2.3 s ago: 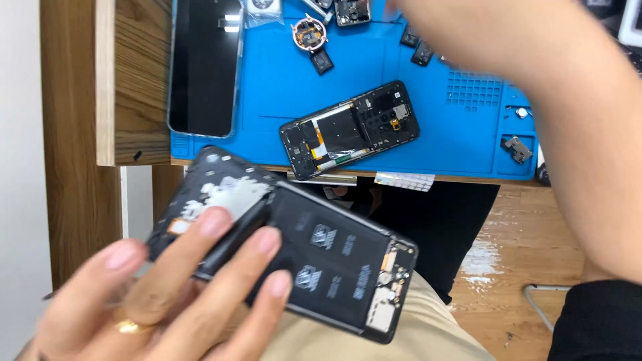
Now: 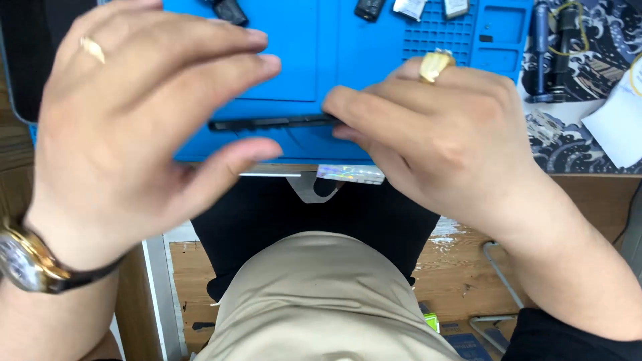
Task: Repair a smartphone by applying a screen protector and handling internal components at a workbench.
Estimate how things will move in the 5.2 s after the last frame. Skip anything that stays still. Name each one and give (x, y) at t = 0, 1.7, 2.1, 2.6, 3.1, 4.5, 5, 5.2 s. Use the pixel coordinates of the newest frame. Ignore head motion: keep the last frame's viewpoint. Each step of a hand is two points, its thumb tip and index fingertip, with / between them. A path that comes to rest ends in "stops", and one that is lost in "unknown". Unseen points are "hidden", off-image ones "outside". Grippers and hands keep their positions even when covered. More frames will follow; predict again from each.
black smartphone with exposed battery and silver shield: (281, 122) (282, 109) (281, 113) (291, 140) (285, 146) (290, 147) (295, 145) (298, 144)
light blue pry tool: hidden (483, 113) (483, 122) (454, 167) (443, 165) outside hidden hidden
left hand: (277, 130)/(253, 56) (284, 105)/(299, 103) (282, 121)/(299, 115) (294, 140)/(315, 127) (319, 174)/(322, 169) (366, 190)/(326, 159) (335, 172)/(326, 150) (324, 153)/(326, 154)
right hand: (341, 107)/(339, 114) (479, 119)/(486, 93) (468, 124)/(469, 109) (440, 165)/(451, 155) (412, 165)/(429, 146) (638, 62)/outside unknown

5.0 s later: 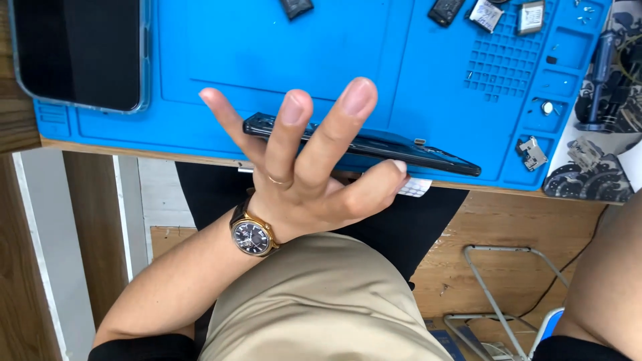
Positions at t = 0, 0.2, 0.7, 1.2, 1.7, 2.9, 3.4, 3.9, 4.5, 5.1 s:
black smartphone with exposed battery and silver shield: (361, 145) (363, 144) (363, 133) (380, 128) (383, 123) (372, 122) (353, 151) (345, 177) (363, 153) (388, 150)
clear plastic sheet: hidden hidden outside (582, 139) (526, 108) (467, 194) (329, 265) (337, 275) (299, 230) (376, 154)
left hand: (402, 178)/(400, 154) (393, 157)/(396, 158) (400, 158)/(393, 149) (395, 136)/(419, 135) (435, 112)/(422, 119) (373, 128)/(418, 132) (371, 208)/(356, 194) (312, 261)/(340, 214) (344, 158)/(342, 145) (385, 173)/(371, 107)

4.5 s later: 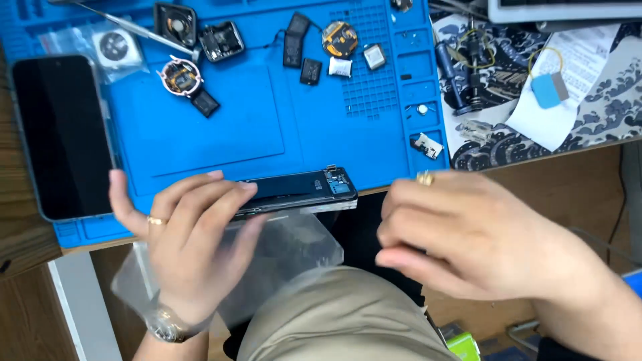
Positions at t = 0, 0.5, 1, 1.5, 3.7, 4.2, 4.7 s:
black smartphone with exposed battery and silver shield: (276, 194) (270, 188) (276, 173) (274, 181) (261, 185) (232, 197) (245, 260)
clear plastic sheet: (241, 266) (263, 193) (298, 127) (294, 140) hidden hidden (364, 150)
yellow needle-tip bottle: hidden hidden (573, 71) (533, 84) hidden hidden hidden
left hand: (265, 201)/(254, 193) (270, 204)/(250, 164) (289, 181)/(255, 155) (279, 182)/(250, 167) (249, 160)/(244, 169) (206, 171)/(233, 184) (250, 162)/(248, 138)

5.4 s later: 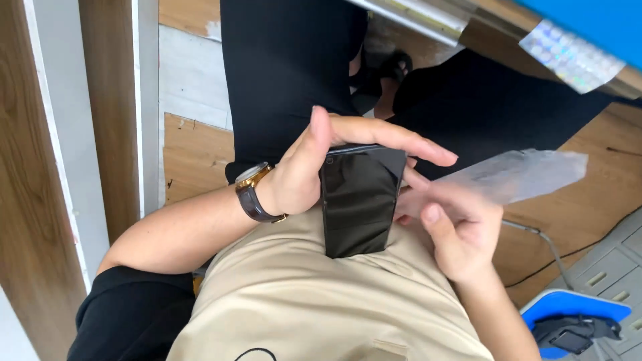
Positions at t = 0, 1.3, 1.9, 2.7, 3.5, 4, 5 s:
black smartphone with exposed battery and silver shield: (361, 201) (368, 158) (371, 159) (366, 161) (362, 165) (361, 162) (367, 158)
clear plastic sheet: (497, 180) (485, 225) (479, 218) (463, 229) (455, 240) (472, 222) (493, 179)
left hand: (323, 109)/(437, 164) (324, 66)/(404, 116) (354, 71)/(408, 116) (357, 95)/(412, 118) (345, 102)/(402, 126) (340, 97)/(398, 116) (344, 96)/(398, 116)
right hand: (430, 205)/(397, 217) (407, 197)/(402, 227) (401, 202)/(427, 231) (397, 201)/(396, 211) (393, 216)/(395, 224) (398, 208)/(403, 228) (438, 210)/(392, 206)

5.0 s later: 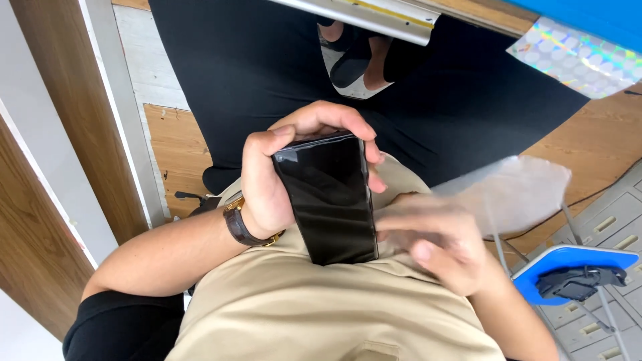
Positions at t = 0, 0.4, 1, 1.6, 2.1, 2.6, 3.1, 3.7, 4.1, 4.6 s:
black smartphone with exposed battery and silver shield: (329, 199) (333, 202) (335, 204) (337, 203) (341, 206) (343, 210) (343, 217) stops
clear plastic sheet: (481, 201) (470, 244) (466, 264) (457, 269) (454, 268) (450, 271) (467, 263) (436, 277) (479, 262) (488, 187)
left hand: (291, 131)/(365, 139) (302, 130)/(378, 142) (309, 129)/(380, 146) (315, 127)/(387, 144) (323, 134)/(392, 152) (326, 138)/(397, 158) (325, 144)/(398, 167) (323, 136)/(394, 156) (327, 144)/(399, 168) (322, 139)/(392, 166)
right hand: (417, 244)/(371, 227) (387, 225)/(388, 231) (386, 218)/(383, 227) (383, 213)/(385, 223) (386, 217)/(388, 228) (388, 209)/(386, 217) (396, 229)/(387, 243) (382, 213)/(380, 220) (418, 227)/(390, 228) (389, 220)/(384, 229)

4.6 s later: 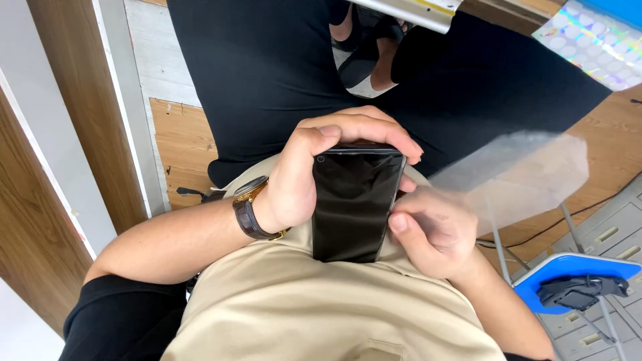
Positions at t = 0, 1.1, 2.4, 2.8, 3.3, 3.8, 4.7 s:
black smartphone with exposed battery and silver shield: (355, 205) (350, 202) (365, 205) (361, 210) (362, 206) (366, 210) (369, 210)
clear plastic sheet: (502, 183) (501, 171) (466, 184) (434, 216) (433, 228) (440, 209) (464, 199)
left hand: (341, 125)/(408, 156) (336, 131)/(407, 155) (360, 127)/(432, 160) (360, 134)/(432, 172) (366, 131)/(434, 161) (371, 137)/(438, 162) (374, 136)/(446, 170)
right hand: (400, 214)/(394, 223) (397, 198)/(395, 215) (433, 240)/(448, 196) (415, 232)/(428, 198) (401, 216)/(411, 227) (417, 182)/(420, 199) (429, 191)/(433, 197)

